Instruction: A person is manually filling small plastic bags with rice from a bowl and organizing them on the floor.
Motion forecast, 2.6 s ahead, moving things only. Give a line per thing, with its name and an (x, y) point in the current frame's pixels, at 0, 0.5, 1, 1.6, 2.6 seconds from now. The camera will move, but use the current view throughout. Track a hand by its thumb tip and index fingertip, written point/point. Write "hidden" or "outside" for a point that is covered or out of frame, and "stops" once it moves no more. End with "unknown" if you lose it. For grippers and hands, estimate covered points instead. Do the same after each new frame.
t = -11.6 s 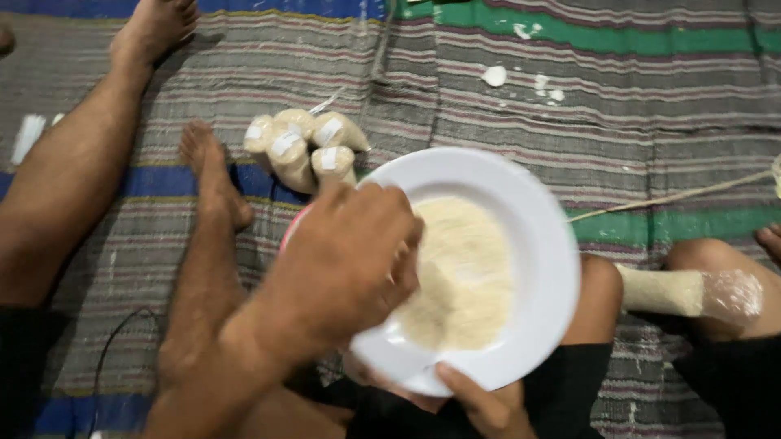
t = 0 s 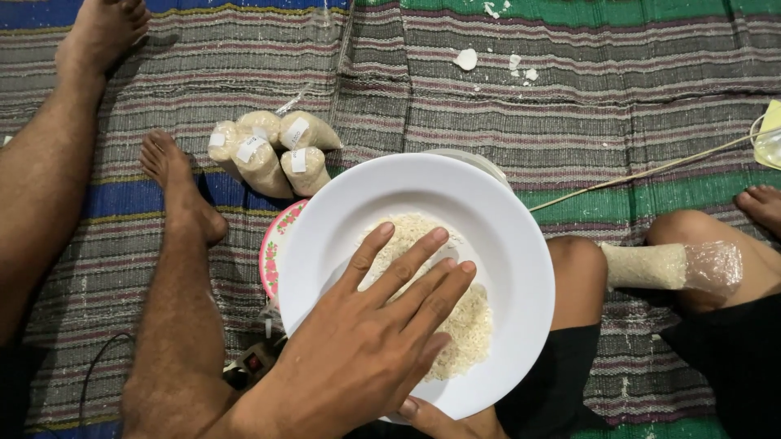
white deep plate: hidden hidden (398, 298) (389, 305) (488, 228)
left hand: (440, 339)/(464, 272) (423, 340)/(473, 273) (416, 338)/(469, 280) (424, 298)/(476, 250) (275, 221)/(292, 205)

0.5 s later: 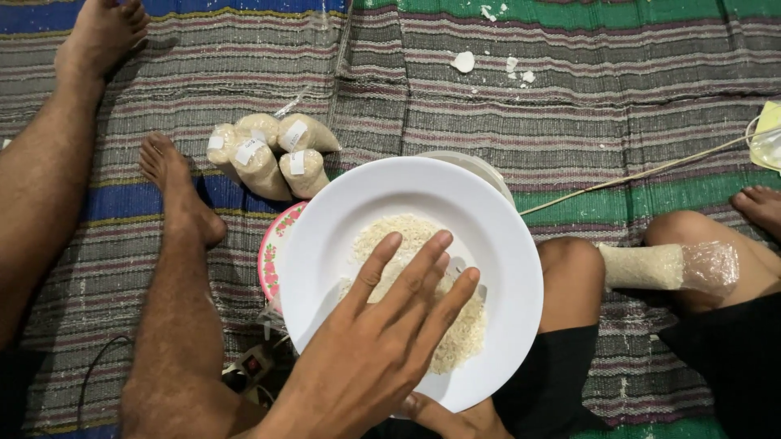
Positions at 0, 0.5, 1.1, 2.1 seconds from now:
white deep plate: hidden (397, 299) (388, 307) (485, 229)
left hand: (420, 341)/(470, 273) (414, 339)/(466, 281) (421, 299)/(473, 251) (274, 223)/(291, 207)

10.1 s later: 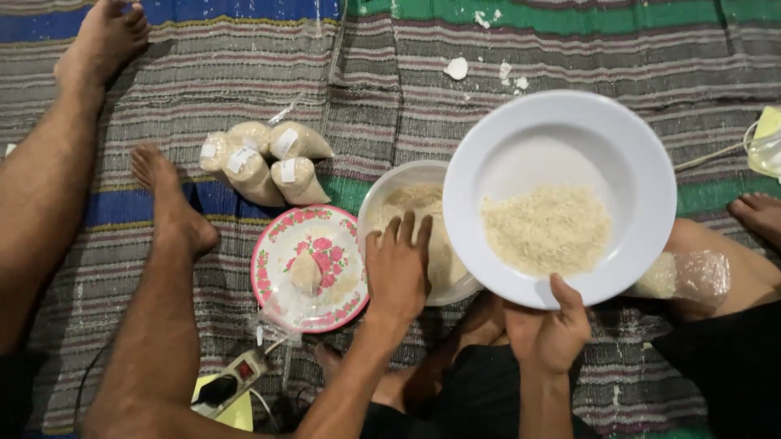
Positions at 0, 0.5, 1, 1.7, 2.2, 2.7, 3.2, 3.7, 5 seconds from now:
white deep plate: (559, 200) (546, 154) (520, 144) (479, 160) (468, 167) (461, 165) (454, 170) (454, 171) (456, 178)
small clear plastic cup: (412, 229) (431, 259) (460, 279) (453, 297) (452, 300) (445, 300) (447, 304) (438, 297) (458, 293)
left hand: (428, 253)/(422, 207) (406, 256)/(413, 243) (435, 274)/(439, 242) (471, 258)/(478, 222) (464, 271)/(470, 259) (458, 268)/(461, 252) (455, 275)/(453, 266) (434, 244)/(439, 222) (459, 316)/(462, 263)
right hand: (553, 280)/(569, 227) (545, 239)/(516, 194) (527, 228)/(512, 198) (515, 239)/(478, 210) (517, 240)/(481, 225) (500, 252)/(490, 232) (498, 248)/(488, 225) (505, 235)/(475, 221) (500, 242)/(488, 216)

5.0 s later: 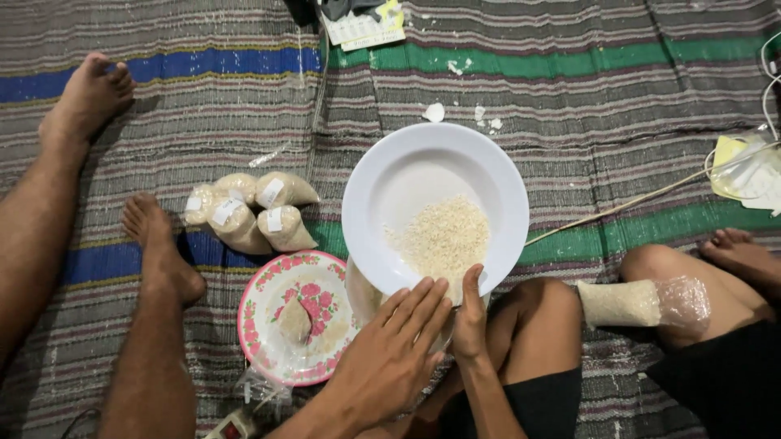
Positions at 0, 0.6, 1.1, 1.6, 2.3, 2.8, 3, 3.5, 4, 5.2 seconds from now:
left hand: (443, 353)/(444, 299) (441, 356)/(437, 304) (444, 350)/(451, 297) (441, 327)/(433, 272) (443, 344)/(443, 291) (432, 311)/(417, 258) (439, 328)/(435, 277) (442, 329)/(449, 283) (441, 307)/(436, 264) (431, 303)/(429, 262)
right hand: (480, 275)/(468, 249) (482, 274)/(462, 247) (492, 278)/(471, 249) (484, 274)/(468, 239) (492, 277)/(471, 244) (490, 275)/(463, 241) (488, 274)/(466, 240) (484, 274)/(468, 244) (485, 259)/(448, 245) (492, 258)/(447, 238)

